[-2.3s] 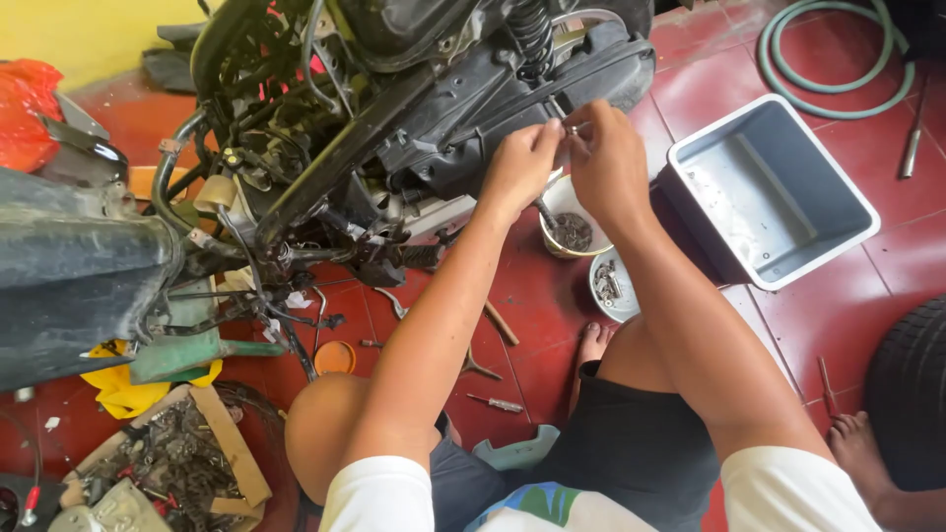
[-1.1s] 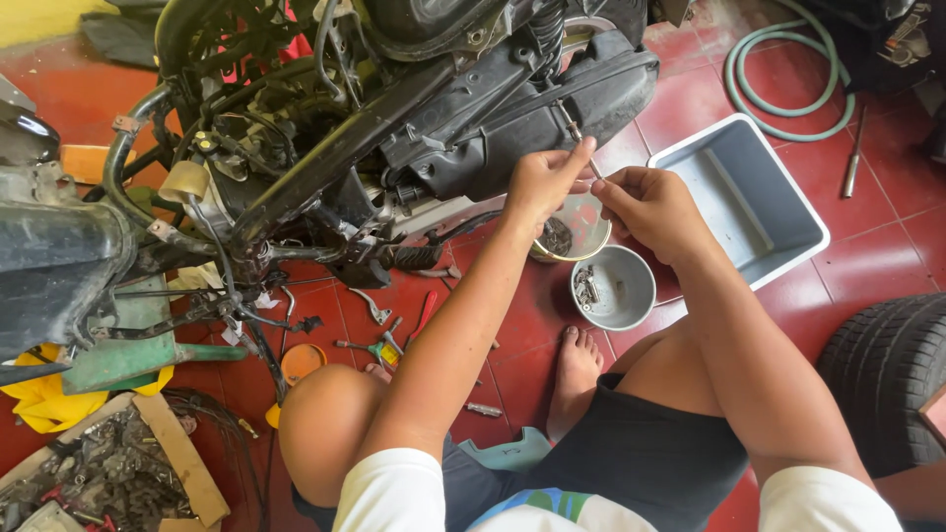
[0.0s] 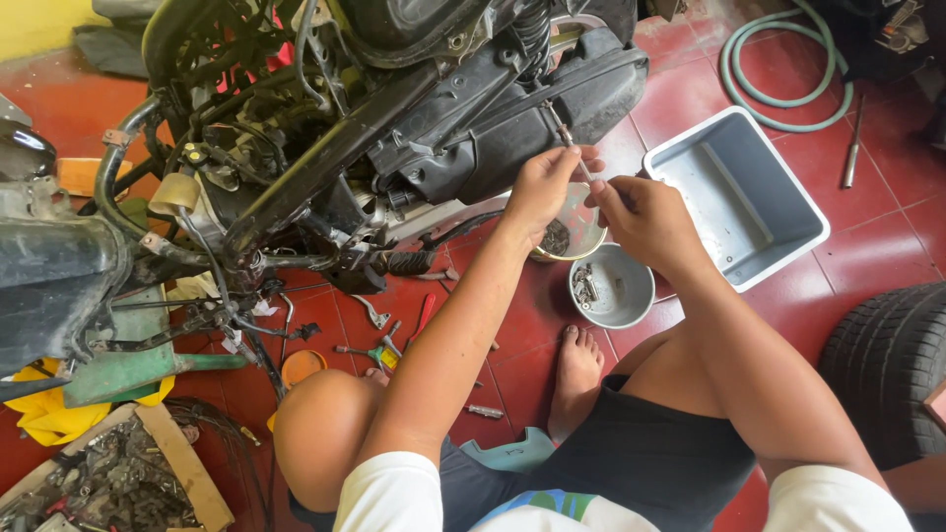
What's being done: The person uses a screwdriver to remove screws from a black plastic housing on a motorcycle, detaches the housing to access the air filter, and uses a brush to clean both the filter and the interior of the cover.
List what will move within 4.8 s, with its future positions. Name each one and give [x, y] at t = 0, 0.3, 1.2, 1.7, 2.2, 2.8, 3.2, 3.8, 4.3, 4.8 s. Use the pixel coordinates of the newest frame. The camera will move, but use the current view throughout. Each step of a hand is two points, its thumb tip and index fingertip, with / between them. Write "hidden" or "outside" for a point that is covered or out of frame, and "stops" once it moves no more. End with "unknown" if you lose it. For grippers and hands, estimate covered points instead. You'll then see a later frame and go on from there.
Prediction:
screwdriver with silver shaft and dark handle: [576, 154] [573, 159] [681, 109] [673, 121] stops
left hand: [581, 147]/[598, 148] [588, 147]/[596, 152] [627, 161]/[630, 163] [683, 99]/[684, 108] [689, 94]/[687, 105] [681, 99]/[682, 111] [680, 102]/[681, 112] [686, 100]/[688, 112] [684, 102]/[686, 115] [679, 94]/[684, 111]
right hand: [591, 180]/[594, 213] [580, 196]/[598, 198] [685, 135]/[683, 134] [689, 139]/[680, 138] [699, 133]/[689, 138] [700, 131]/[691, 136] [700, 131]/[690, 137] [699, 134]/[690, 136] [698, 135]/[689, 137] [685, 133]/[683, 131]

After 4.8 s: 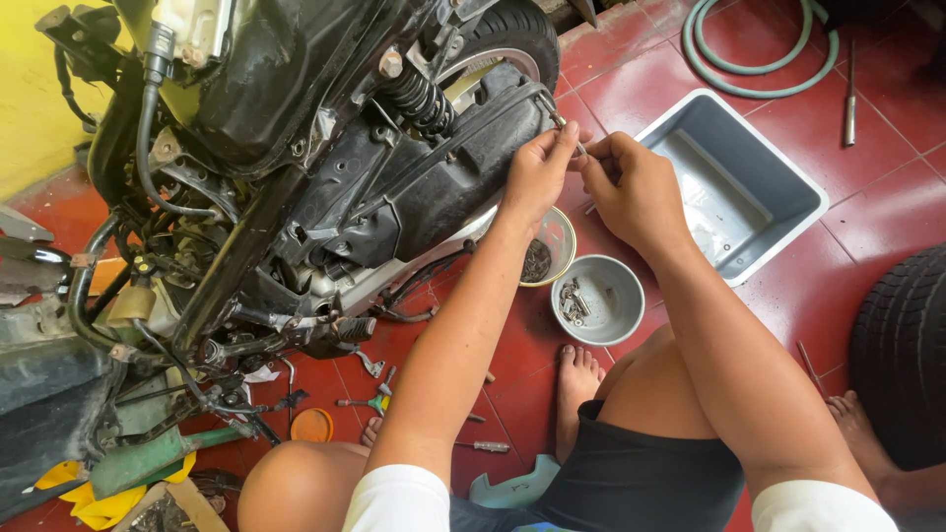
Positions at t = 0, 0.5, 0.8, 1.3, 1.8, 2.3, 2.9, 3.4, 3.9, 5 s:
left hand: [576, 124]/[591, 136] [569, 113]/[585, 135] [568, 111]/[589, 114] [580, 113]/[592, 128] [588, 118]/[597, 142] [591, 118]/[594, 136] [577, 116]/[583, 131] [565, 123]/[583, 116] stops
right hand: [586, 163]/[587, 159] [594, 154]/[585, 175] [594, 156]/[598, 166] [593, 160]/[608, 155] [615, 165]/[612, 162] [603, 168]/[611, 152] [601, 178]/[609, 172] [603, 166]/[599, 175] [600, 176]/[612, 166] [608, 153]/[604, 161]

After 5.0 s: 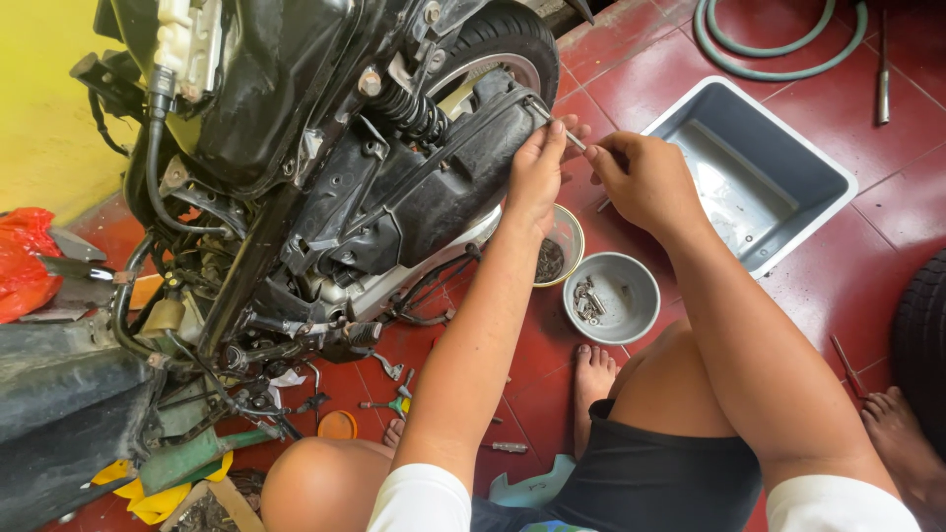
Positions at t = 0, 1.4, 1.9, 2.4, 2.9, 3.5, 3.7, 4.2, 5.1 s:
screwdriver with silver shaft and dark handle: [576, 142] [589, 145] [558, 86] [579, 86] stops
left hand: [562, 121]/[576, 118] [571, 132]/[587, 134] [524, 319]/[528, 307] [397, 417]/[410, 388] [401, 414]/[406, 377] [418, 408]/[420, 368] [410, 406]/[419, 371] [414, 410]/[420, 372] [414, 408]/[416, 365]
right hand: [594, 152]/[592, 159] [597, 159]/[604, 149] [529, 100]/[544, 114] [533, 108]/[545, 103] [531, 105]/[539, 111] [530, 109]/[539, 101] [534, 99]/[547, 104] [545, 96]/[553, 106] [533, 105]/[545, 102]

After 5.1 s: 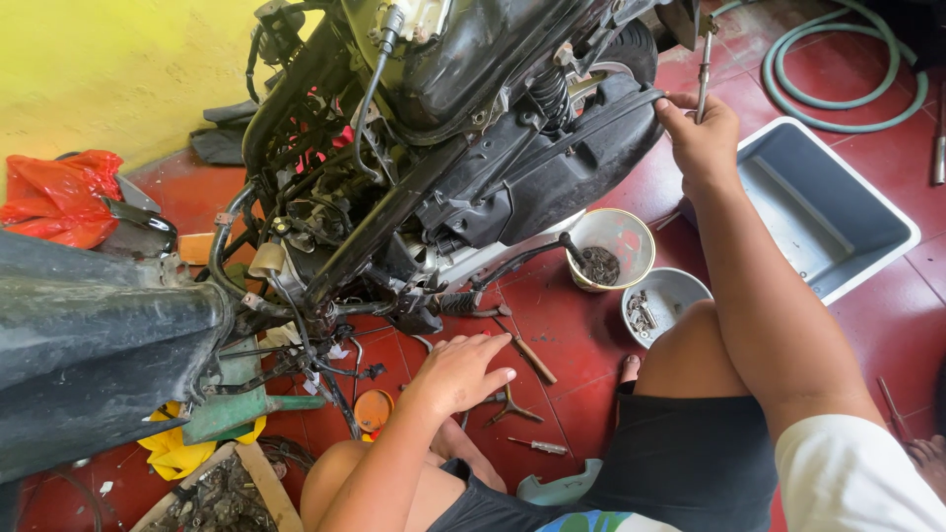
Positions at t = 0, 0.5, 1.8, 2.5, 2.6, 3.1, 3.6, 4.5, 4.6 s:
screwdriver with silver shaft and dark handle: [702, 89] [693, 90] [728, 287] [674, 306] [674, 306] [718, 214] [569, 143] [598, 162] [639, 170]
left hand: [511, 370]/[508, 333] [511, 370]/[508, 333] [507, 365]/[504, 336] [513, 353]/[501, 335] [515, 353]/[503, 335] [495, 365]/[494, 332] [470, 399]/[471, 352] stops
right hand: [660, 102]/[670, 101] [661, 102]/[664, 107] [712, 294]/[726, 307] [674, 317]/[675, 326] [675, 320]/[676, 328] [706, 214]/[716, 216] [566, 156]/[583, 166] [592, 174]/[606, 166] [627, 184]/[639, 182]

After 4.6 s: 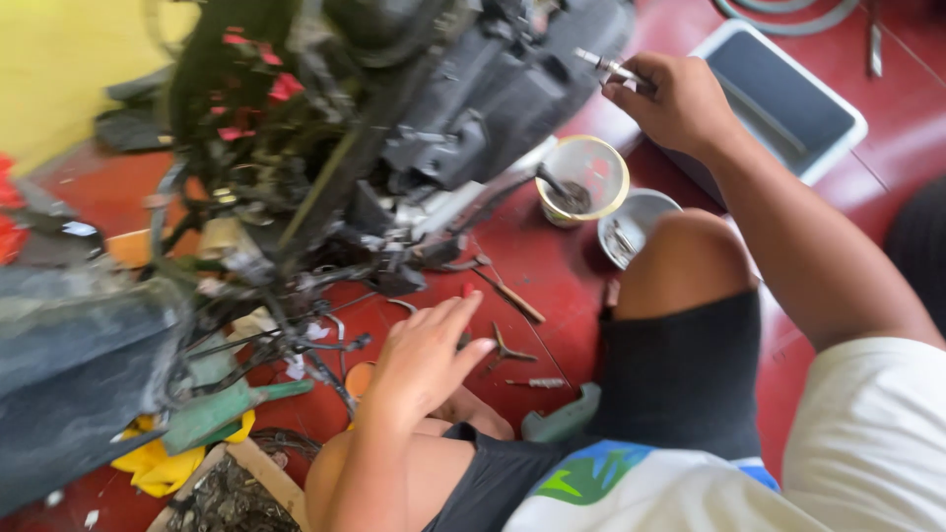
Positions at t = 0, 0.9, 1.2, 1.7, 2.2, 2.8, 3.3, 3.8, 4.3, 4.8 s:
screwdriver with silver shaft and dark handle: [621, 72] [644, 228] [648, 221] [720, 70] [467, 157] [464, 158] [466, 161] [467, 157] [478, 162] [492, 175]
left hand: [487, 341]/[476, 292] [477, 310]/[455, 293] [482, 305]/[458, 291] [505, 295]/[498, 261] [470, 335]/[462, 290] [461, 339]/[453, 294] [471, 336]/[461, 297] [471, 236]/[464, 212] [477, 141]/[483, 176] [481, 160]/[478, 187]
right hand: [610, 89]/[621, 87] [645, 236]/[644, 245] [657, 229]/[657, 236] [725, 82]/[700, 113] [475, 157]/[484, 172] [471, 172]/[470, 176] [472, 173]/[470, 174] [472, 172]/[482, 165] [491, 168]/[483, 163] [511, 198]/[507, 202]

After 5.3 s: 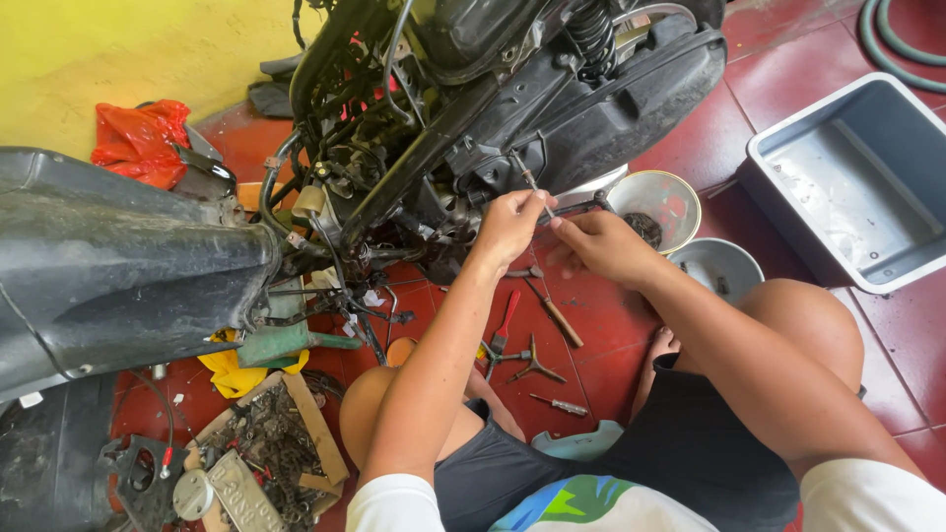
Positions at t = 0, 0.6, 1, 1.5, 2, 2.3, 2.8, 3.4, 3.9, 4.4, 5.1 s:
screwdriver with silver shaft and dark handle: [542, 201] [539, 197] [543, 199] [542, 196] [542, 202] [594, 177] [626, 152] [634, 141] [629, 137] [619, 143] [607, 147]
left hand: [549, 193]/[554, 196] [547, 199]/[559, 212] [536, 182]/[523, 196] [538, 177]/[512, 159] [525, 163]/[509, 159] [525, 158]/[516, 168] [521, 154]/[513, 157] [524, 152]/[511, 164] [522, 145]/[513, 169] [531, 164]/[506, 175] [520, 157]/[514, 173]
right hand: [547, 222]/[543, 244] [547, 231]/[555, 243] [553, 238]/[568, 232] [545, 215]/[549, 230] [554, 230]/[563, 229] [611, 202]/[615, 198] [646, 180]/[645, 186] [654, 167]/[653, 179] [644, 159]/[641, 174] [637, 162]/[634, 175] [627, 169]/[625, 179]

